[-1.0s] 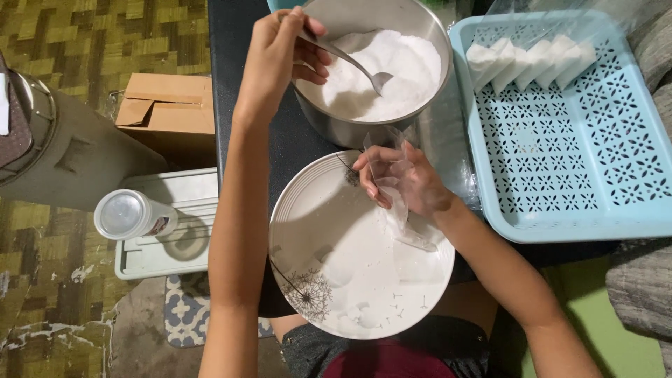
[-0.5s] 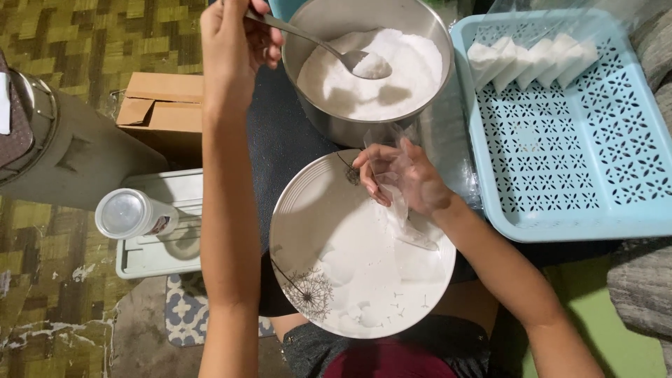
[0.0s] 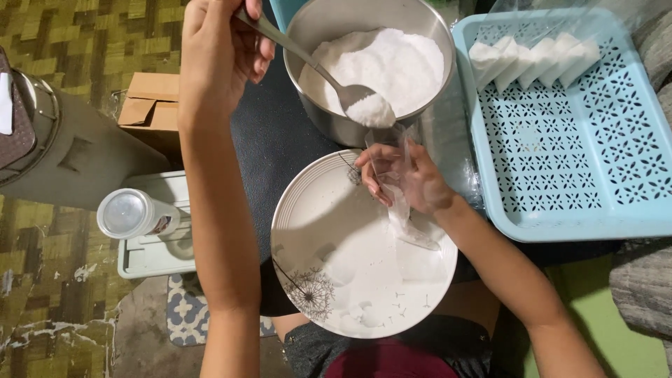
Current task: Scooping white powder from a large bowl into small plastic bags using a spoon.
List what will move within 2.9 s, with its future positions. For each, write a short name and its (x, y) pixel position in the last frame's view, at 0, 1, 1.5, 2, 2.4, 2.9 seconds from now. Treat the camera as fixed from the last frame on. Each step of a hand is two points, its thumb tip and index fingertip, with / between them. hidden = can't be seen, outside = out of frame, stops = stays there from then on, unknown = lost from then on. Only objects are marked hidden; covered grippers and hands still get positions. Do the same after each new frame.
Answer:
metal spoon: (319, 70) (343, 87) stops
left hand: outside/(256, 20) (304, 0)/(318, 47) (306, 1)/(321, 50) (301, 1)/(318, 49) outside/(313, 45) outside/(310, 50)

